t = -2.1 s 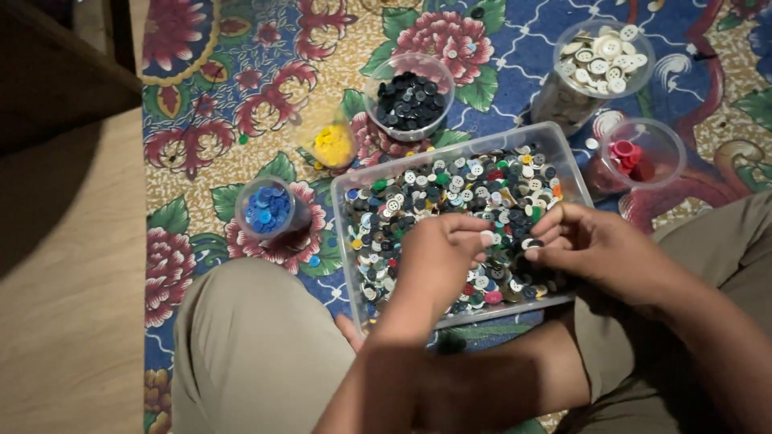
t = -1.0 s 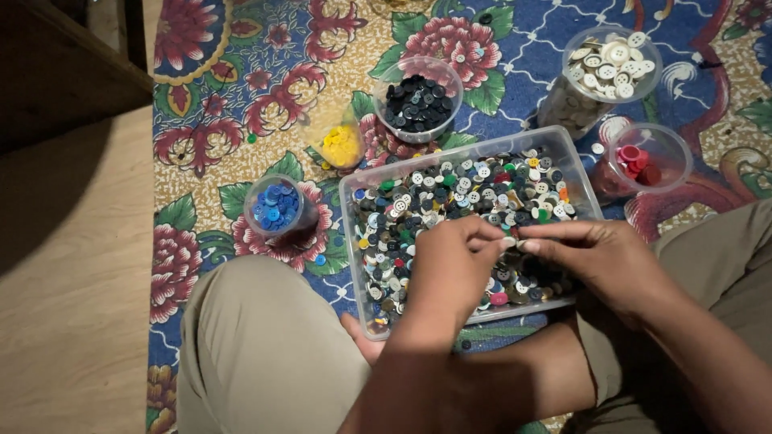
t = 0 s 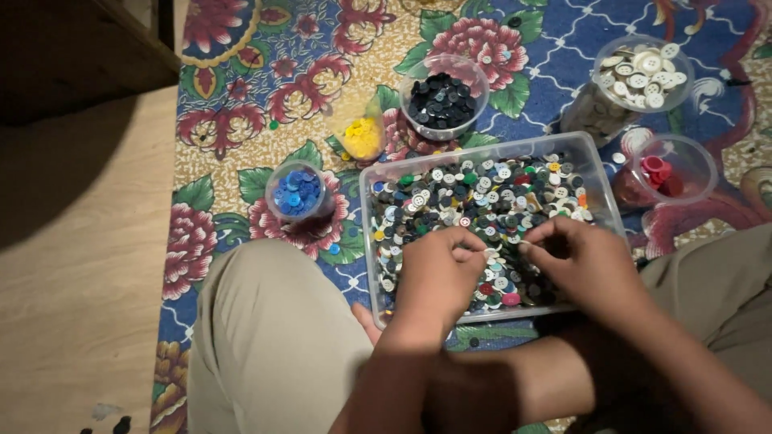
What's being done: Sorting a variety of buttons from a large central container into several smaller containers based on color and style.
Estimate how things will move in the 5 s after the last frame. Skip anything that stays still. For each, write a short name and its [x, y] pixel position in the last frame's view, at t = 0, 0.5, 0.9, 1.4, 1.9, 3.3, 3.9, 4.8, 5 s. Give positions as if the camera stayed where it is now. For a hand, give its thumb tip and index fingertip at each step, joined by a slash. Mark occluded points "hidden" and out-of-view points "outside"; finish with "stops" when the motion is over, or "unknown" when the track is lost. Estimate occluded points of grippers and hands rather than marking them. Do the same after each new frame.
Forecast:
small bunch of white buttons: [487, 253] [499, 254] [564, 193] hidden hidden hidden hidden hidden hidden
left hand: [476, 259]/[483, 256] [506, 254]/[507, 251] [488, 248]/[483, 212] [502, 250]/[500, 214] [451, 260]/[454, 237] [434, 292]/[434, 274] [445, 299]/[449, 282] [453, 294]/[460, 277] [458, 291]/[465, 279]
right hand: [532, 254]/[535, 249] [523, 243]/[499, 239] [596, 206]/[572, 182] [644, 106]/[645, 84] [492, 265]/[474, 212] [512, 219]/[515, 215] [521, 248]/[522, 240] [499, 134]/[490, 135] [521, 230]/[525, 202]

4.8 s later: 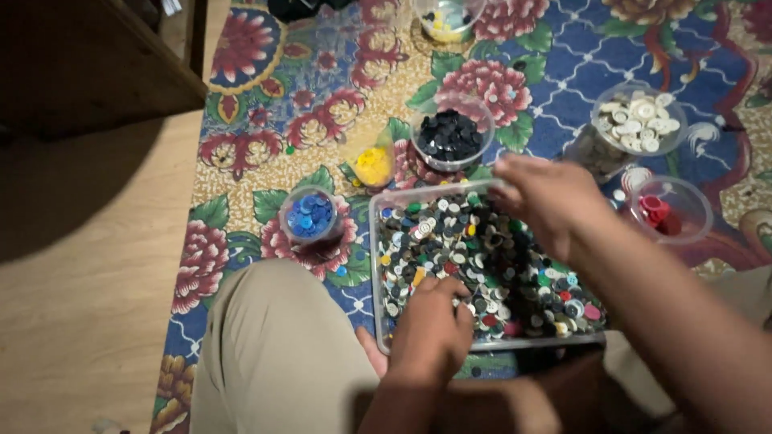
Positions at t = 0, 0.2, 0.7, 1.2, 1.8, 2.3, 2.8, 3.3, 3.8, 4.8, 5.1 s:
left hand: [457, 312]/[464, 296] [463, 309]/[470, 298] [408, 273]/[414, 269] [398, 293]/[402, 286] [420, 300]/[424, 293] [406, 309]/[417, 297] [402, 315]/[415, 305] [388, 299]/[403, 287] [413, 316]/[418, 306] [436, 309]/[426, 292] [403, 267]/[403, 255]
right hand: [506, 162]/[498, 162] [525, 253]/[528, 227] [535, 291]/[492, 283] [529, 305]/[492, 276] [501, 322]/[475, 308] [492, 334]/[469, 320] [482, 326]/[467, 319] [470, 319]/[469, 309] [481, 318]/[479, 302] [478, 303]/[474, 290] [471, 299]/[463, 277]

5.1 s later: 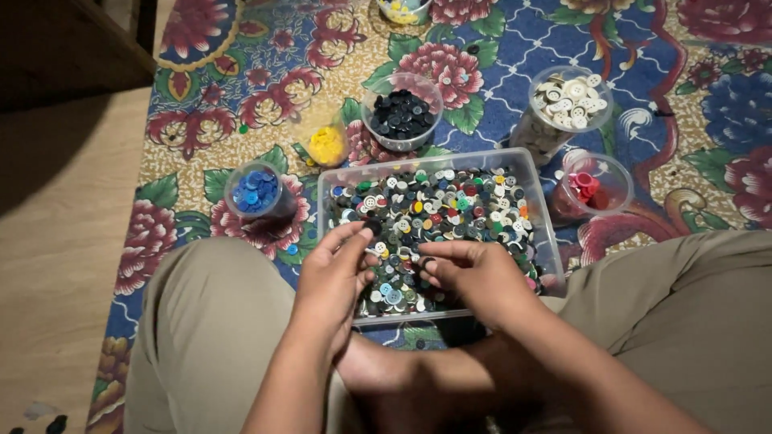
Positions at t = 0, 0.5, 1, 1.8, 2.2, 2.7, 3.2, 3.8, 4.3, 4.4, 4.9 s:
black button: [373, 227] [406, 239] [411, 223] hidden hidden hidden hidden hidden hidden hidden hidden
left hand: [366, 234]/[367, 226] [394, 248]/[396, 241] [409, 272]/[406, 245] [419, 301]/[419, 260] [437, 289]/[439, 297] [398, 258]/[400, 247] [401, 278]/[397, 251] [386, 277]/[390, 263] [388, 280]/[391, 263] [394, 281]/[398, 263] [438, 261]/[436, 250]
right hand: [430, 268]/[425, 249] [418, 236]/[420, 226] [426, 213]/[418, 228] [441, 260]/[430, 228] [480, 292]/[460, 301] [499, 236]/[477, 224] [446, 274]/[419, 263] [456, 226]/[451, 211] [449, 211]/[450, 206] [465, 211]/[465, 207] [491, 243]/[508, 249]

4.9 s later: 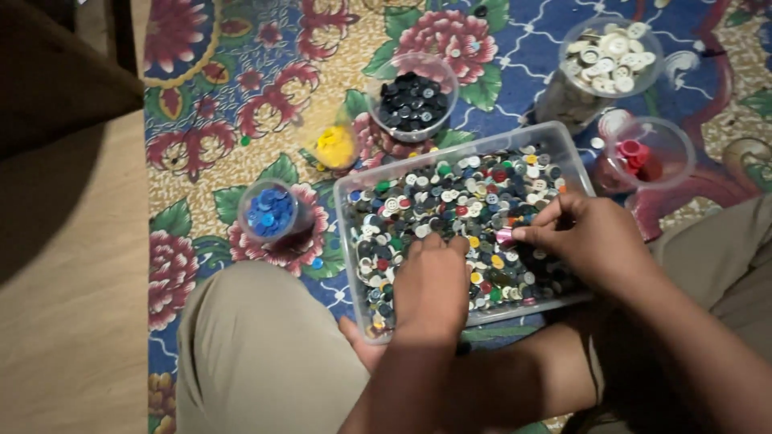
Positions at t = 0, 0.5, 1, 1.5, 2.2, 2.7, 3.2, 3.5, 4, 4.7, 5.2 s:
yellow button: [532, 159] [532, 159] [532, 159] [500, 176] [506, 213] [488, 233] [387, 110] stops
left hand: [460, 265]/[457, 252] [491, 267]/[490, 262] [468, 272]/[462, 264] [405, 281]/[397, 226] [435, 259]/[419, 205] [442, 264]/[434, 241] [415, 282]/[413, 255] [443, 299]/[421, 255] [405, 248]/[377, 221] [435, 277]/[384, 248] [481, 274]/[436, 275]
right hand: [519, 240]/[539, 245] [533, 240]/[533, 232] [521, 210]/[517, 183] [523, 201]/[508, 171] [518, 216]/[493, 202] [500, 231]/[484, 232] [458, 120]/[464, 109] [479, 262]/[461, 244] [507, 258]/[469, 243] [506, 273]/[471, 260] [485, 298]/[459, 312]

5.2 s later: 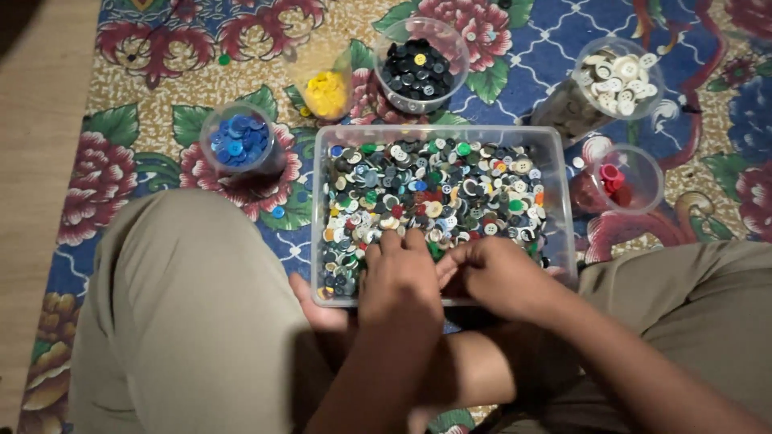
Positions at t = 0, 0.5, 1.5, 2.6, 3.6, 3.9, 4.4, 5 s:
yellow button: hidden hidden hidden hidden [435, 235] [456, 205] [378, 152] hidden
left hand: [457, 255]/[411, 249] [375, 242]/[350, 217] [332, 222]/[338, 220] [411, 248]/[402, 236] [405, 232]/[393, 224] [439, 268]/[422, 226] [405, 261]/[402, 256] [422, 283]/[406, 242]
right hand: [459, 278]/[429, 288] [480, 258]/[442, 240] [475, 260]/[437, 240] [421, 254]/[422, 236] [439, 248]/[432, 235] [465, 209]/[460, 214] [385, 147]/[389, 151] [418, 192]/[407, 176]

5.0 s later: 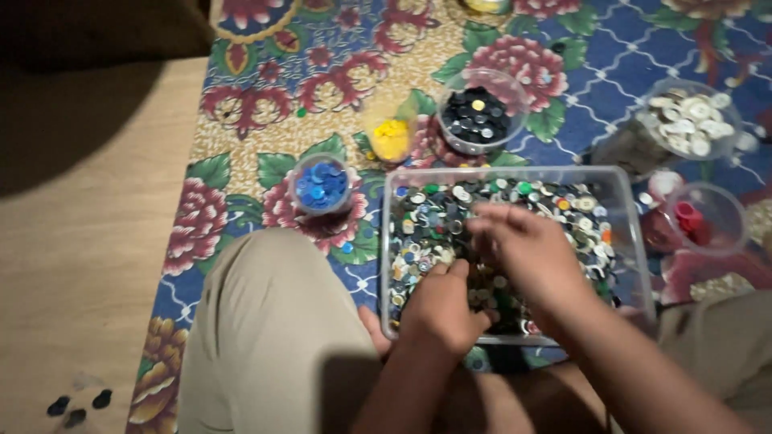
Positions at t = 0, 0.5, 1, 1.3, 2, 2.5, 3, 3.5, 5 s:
yellow button: hidden [495, 290] [495, 290] [502, 287] [496, 273] hidden hidden hidden hidden
left hand: [484, 319]/[467, 276] [440, 281]/[439, 257] [436, 321]/[442, 288] [444, 324]/[447, 296] [485, 292]/[489, 286] [452, 254]/[450, 253] [405, 137]/[393, 136] [463, 308]/[464, 276] [510, 286]/[509, 283]
right hand: [481, 229]/[469, 213] [578, 267]/[550, 246] [545, 287]/[534, 275] [509, 297]/[506, 284] [502, 296]/[495, 287] [511, 293]/[507, 264] [520, 292]/[511, 268] [494, 297]/[474, 278] [516, 291]/[505, 276]

